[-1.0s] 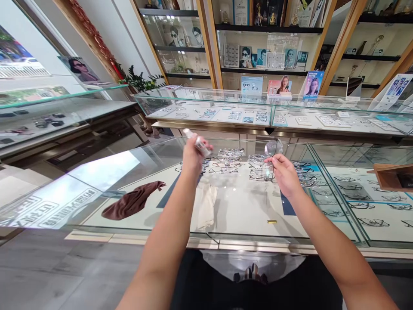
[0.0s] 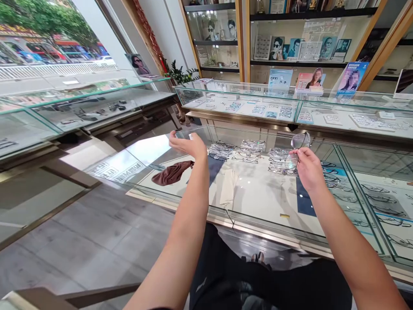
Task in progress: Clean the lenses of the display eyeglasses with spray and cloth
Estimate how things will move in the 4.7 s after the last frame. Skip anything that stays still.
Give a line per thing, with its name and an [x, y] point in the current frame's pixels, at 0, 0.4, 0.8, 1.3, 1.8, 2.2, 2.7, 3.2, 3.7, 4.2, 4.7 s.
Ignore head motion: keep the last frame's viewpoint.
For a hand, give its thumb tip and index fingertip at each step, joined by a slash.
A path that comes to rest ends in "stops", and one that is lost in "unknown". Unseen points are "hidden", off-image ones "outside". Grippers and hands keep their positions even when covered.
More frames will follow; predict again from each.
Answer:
thin dark-rimmed eyeglasses: [297, 151] [294, 152] [294, 152] [294, 151] [294, 152] [293, 152] [293, 153] [293, 153] [292, 153] [292, 153] [288, 157]
cream cleaning cloth: [227, 187] [227, 187] [227, 191] [227, 189] [228, 189] [227, 190] [227, 191] [227, 189] [227, 190] [230, 185] [257, 168]
left hand: [192, 139]/[179, 133] [232, 173]/[228, 175] [231, 173]/[229, 174] [227, 169]/[229, 170] [229, 170]/[231, 172] [231, 173]/[231, 173] [228, 174]/[231, 175] [232, 170]/[232, 172] [228, 174]/[231, 175] [232, 164]/[232, 166] [247, 148]/[241, 149]
right hand: [297, 149]/[297, 153] [294, 150]/[295, 154] [294, 149]/[295, 153] [293, 150]/[294, 154] [292, 150]/[293, 154] [292, 151]/[293, 155] [291, 151]/[293, 155] [291, 151]/[292, 155] [290, 151]/[292, 155] [291, 151]/[292, 156] [291, 155]/[291, 160]

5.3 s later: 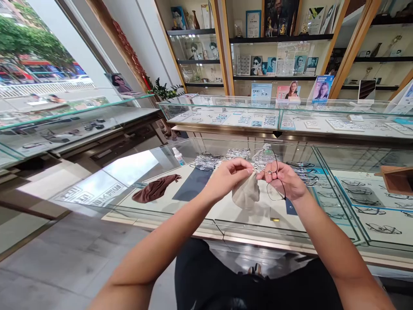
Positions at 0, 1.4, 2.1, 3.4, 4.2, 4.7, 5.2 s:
thin dark-rimmed eyeglasses: [274, 175] [262, 174] [263, 174] [271, 171] [271, 169] [273, 166] [271, 163]
cream cleaning cloth: [246, 191] [252, 193] [252, 201] [257, 199] [265, 191] [259, 192] [251, 185]
left hand: [255, 171]/[250, 171] [259, 177]/[255, 178] [261, 186]/[258, 184] [256, 190]/[250, 196] [258, 198]/[257, 192] [257, 204]/[253, 201] [246, 177]/[235, 182]
right hand: [278, 175]/[274, 177] [263, 178]/[264, 182] [265, 180]/[265, 182] [272, 174]/[272, 176] [273, 170]/[273, 173] [275, 164]/[274, 166] [273, 161]/[274, 166]

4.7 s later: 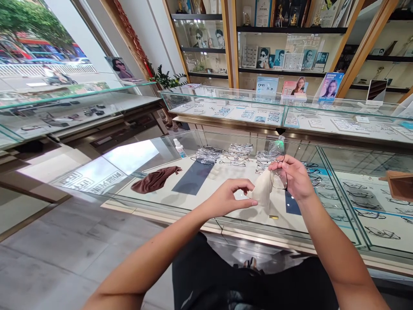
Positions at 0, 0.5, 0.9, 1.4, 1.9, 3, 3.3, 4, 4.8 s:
thin dark-rimmed eyeglasses: [278, 164] [276, 161] [278, 162] [278, 162] [279, 158] [289, 121] [292, 105] [279, 106] [269, 93]
cream cleaning cloth: [262, 189] [254, 183] [257, 181] [260, 180] [254, 178] [268, 150] [272, 138] [273, 131] [259, 127]
left hand: [259, 202]/[254, 199] [249, 174]/[238, 178] [250, 169]/[252, 169] [251, 171]/[247, 176] [251, 160]/[240, 168] [276, 127]/[267, 137] [283, 123]/[276, 125] [289, 123]/[279, 132] [272, 110]/[267, 125]
right hand: [281, 163]/[278, 164] [278, 159]/[278, 164] [280, 161]/[279, 165] [280, 161]/[280, 166] [278, 157]/[279, 161] [277, 120]/[277, 126] [283, 108]/[283, 117] [284, 113]/[285, 116] [283, 123]/[290, 121]

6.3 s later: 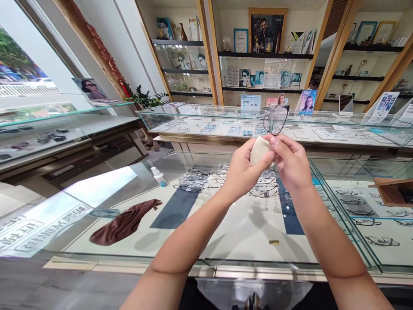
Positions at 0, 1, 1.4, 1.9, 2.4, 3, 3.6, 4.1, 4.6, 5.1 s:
thin dark-rimmed eyeglasses: [275, 129] [262, 139] [257, 144] [255, 144] [261, 139] [261, 139] [259, 139] [260, 139] [258, 143] [262, 139]
cream cleaning cloth: [260, 152] [271, 173] [272, 179] [271, 181] [270, 175] [269, 176] [267, 176] [267, 177] [269, 183] [267, 176]
left hand: [278, 150]/[272, 146] [259, 146]/[255, 151] [262, 157]/[257, 159] [261, 160]/[257, 161] [265, 151]/[257, 154] [263, 151]/[256, 154] [265, 150]/[255, 153] [264, 151]/[254, 153] [265, 158]/[255, 158] [260, 149]/[253, 152]
right hand: [269, 137]/[263, 143] [263, 145]/[258, 151] [260, 153]/[257, 163] [259, 153]/[255, 166] [260, 147]/[260, 160] [263, 148]/[262, 161] [264, 148]/[262, 161] [262, 148]/[259, 159] [261, 151]/[259, 163] [261, 148]/[259, 158]

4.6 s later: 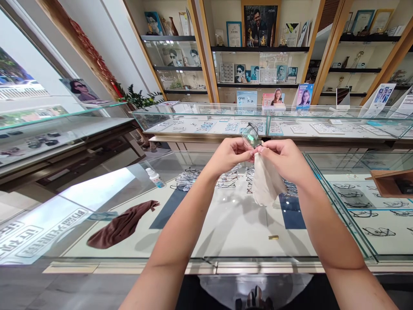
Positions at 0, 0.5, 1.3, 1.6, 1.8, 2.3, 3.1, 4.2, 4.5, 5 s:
thin dark-rimmed eyeglasses: [254, 139] [257, 135] [264, 127] [270, 126] [269, 126] [263, 128] [251, 121] [255, 119] [258, 119] [265, 129]
cream cleaning cloth: [266, 180] [264, 173] [260, 166] [259, 161] [261, 165] [257, 162] [253, 149] [250, 152] [250, 151] [254, 159]
left hand: [261, 155]/[252, 155] [256, 145]/[249, 149] [274, 148]/[267, 153] [272, 146]/[263, 146] [273, 147]/[258, 150] [269, 145]/[253, 141] [263, 137]/[257, 139] [266, 142]/[257, 144] [269, 139]/[258, 142] [260, 135]/[263, 146]
right hand: [257, 148]/[255, 160] [257, 144]/[255, 155] [262, 132]/[253, 135] [264, 131]/[255, 132] [265, 132]/[256, 134] [260, 133]/[252, 134] [265, 130]/[260, 131] [272, 128]/[277, 133] [266, 130]/[265, 132] [261, 133]/[261, 145]

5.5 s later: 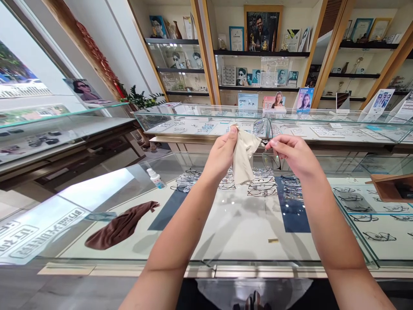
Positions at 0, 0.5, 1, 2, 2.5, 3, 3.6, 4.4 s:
thin dark-rimmed eyeglasses: [265, 138] [256, 150] [258, 154] [259, 165] [259, 165] [257, 163] stops
cream cleaning cloth: [244, 153] [249, 152] [248, 150] [253, 153] [252, 153] [249, 153] stops
left hand: [238, 123]/[246, 142] [250, 131]/[253, 149] [259, 136]/[253, 137] [267, 141]/[258, 148] [265, 140]/[258, 147] [263, 139]/[256, 145] [265, 139]/[254, 147] [264, 141]/[253, 147]
right hand: [266, 140]/[267, 148] [252, 156]/[254, 162] [251, 150]/[253, 158] [258, 152]/[265, 150] [262, 152]/[266, 152] [261, 151]/[262, 155] [261, 151]/[260, 157] [260, 149]/[258, 157]

